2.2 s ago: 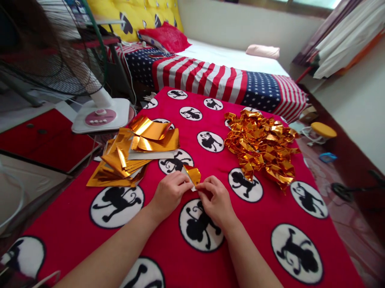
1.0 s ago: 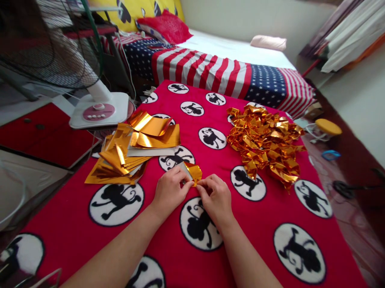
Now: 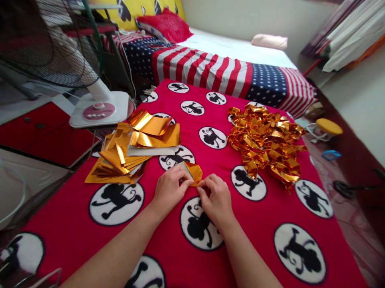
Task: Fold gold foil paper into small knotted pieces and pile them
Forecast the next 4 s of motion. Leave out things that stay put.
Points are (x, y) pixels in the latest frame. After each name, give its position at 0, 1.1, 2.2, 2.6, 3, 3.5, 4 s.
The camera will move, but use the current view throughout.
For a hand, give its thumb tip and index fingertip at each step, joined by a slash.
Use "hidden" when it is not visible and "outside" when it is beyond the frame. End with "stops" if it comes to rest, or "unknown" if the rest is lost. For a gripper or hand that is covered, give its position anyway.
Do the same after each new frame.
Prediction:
left hand: (190, 179)/(188, 184) (191, 180)/(189, 184) (185, 176)/(188, 174) (185, 176)/(189, 180) (186, 180)/(188, 182) (187, 182)/(188, 184) (180, 181)/(189, 180)
right hand: (200, 187)/(199, 189) (200, 186)/(201, 186) (209, 181)/(203, 182) (206, 183)/(200, 185) (200, 184)/(201, 187) (199, 187)/(203, 185) (201, 189)/(201, 185)

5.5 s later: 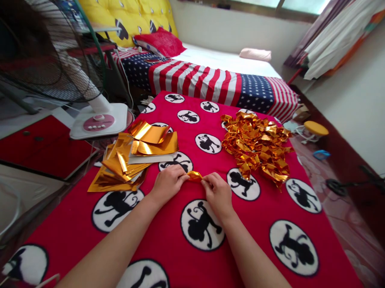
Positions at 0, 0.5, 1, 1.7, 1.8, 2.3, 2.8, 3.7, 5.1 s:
left hand: (188, 176)/(186, 180) (188, 174)/(184, 178) (188, 174)/(184, 175) (190, 175)/(187, 175) (192, 176)/(190, 174) (196, 179)/(197, 179) (194, 175)/(193, 177) (194, 177)/(194, 179) (191, 172)/(193, 172)
right hand: (204, 180)/(202, 184) (204, 179)/(203, 180) (205, 179)/(203, 178) (202, 179)/(203, 179) (202, 178)/(202, 179) (202, 179)/(201, 184) (201, 180)/(200, 183) (205, 177)/(203, 182) (206, 177)/(206, 176)

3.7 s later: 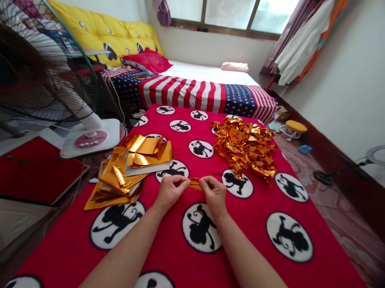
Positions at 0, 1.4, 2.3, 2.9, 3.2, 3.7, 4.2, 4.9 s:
left hand: (191, 181)/(191, 184) (187, 177)/(189, 177) (188, 182)/(190, 175) (185, 182)/(193, 177) (186, 181)/(192, 178) (191, 182)/(188, 186) stops

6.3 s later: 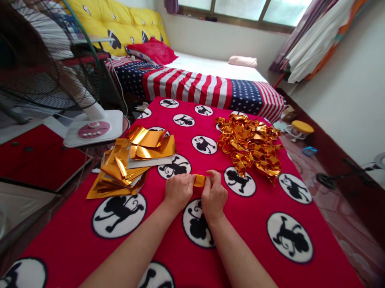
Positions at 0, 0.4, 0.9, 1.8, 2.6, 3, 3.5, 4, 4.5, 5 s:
small folded gold foil piece: (199, 181) (199, 181) (198, 180) (198, 180) (201, 182) (200, 178) (198, 179) (201, 176) (225, 157) (225, 157)
left hand: (194, 175)/(191, 184) (194, 175)/(191, 184) (193, 174)/(190, 182) (193, 175)/(190, 182) (195, 180)/(185, 187) (194, 171)/(189, 182) (193, 171)/(189, 183) (193, 171)/(190, 183) (190, 169)/(187, 183) (186, 169)/(185, 182)
right hand: (210, 177)/(208, 172) (210, 177)/(208, 173) (209, 178)/(209, 171) (209, 178)/(208, 172) (209, 183)/(211, 182) (211, 173)/(214, 188) (208, 176)/(209, 188) (214, 173)/(213, 174) (226, 170)/(226, 169) (214, 176)/(211, 177)

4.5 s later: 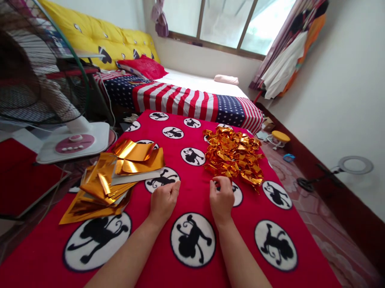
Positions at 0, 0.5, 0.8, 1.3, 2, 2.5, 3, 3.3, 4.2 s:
small folded gold foil piece: (212, 169) (212, 169) (212, 169) (212, 169) (212, 169) (212, 164) (224, 169) (228, 172) (220, 165)
right hand: (214, 181)/(213, 180) (203, 188)/(200, 189) (203, 188)/(201, 189) (203, 187)/(200, 187) (215, 182)/(215, 176) (210, 186)/(220, 171) (228, 181)/(221, 171) (226, 182)/(216, 170) (225, 172)/(228, 166)

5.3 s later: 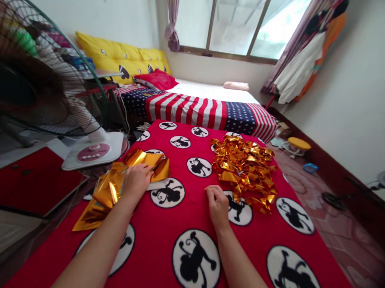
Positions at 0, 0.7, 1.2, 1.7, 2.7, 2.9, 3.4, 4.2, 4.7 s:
gold foil sheet with white back: (145, 160) (150, 163) (150, 167) (155, 158) (190, 197) (188, 197) (187, 196) (195, 195) (194, 197)
left hand: (152, 171)/(153, 167) (152, 167)/(144, 171) (154, 170)/(143, 175) (160, 167)/(162, 173) (176, 206)/(188, 197) (184, 206)/(188, 206) (183, 200)/(183, 195) (191, 195)/(189, 197) (187, 191)/(187, 195)
right hand: (209, 187)/(204, 192) (208, 187)/(204, 193) (208, 188)/(204, 193) (200, 195)/(205, 182) (203, 212)/(192, 198) (196, 213)/(190, 210) (200, 191)/(202, 194) (208, 192)/(206, 198) (207, 192)/(205, 197)

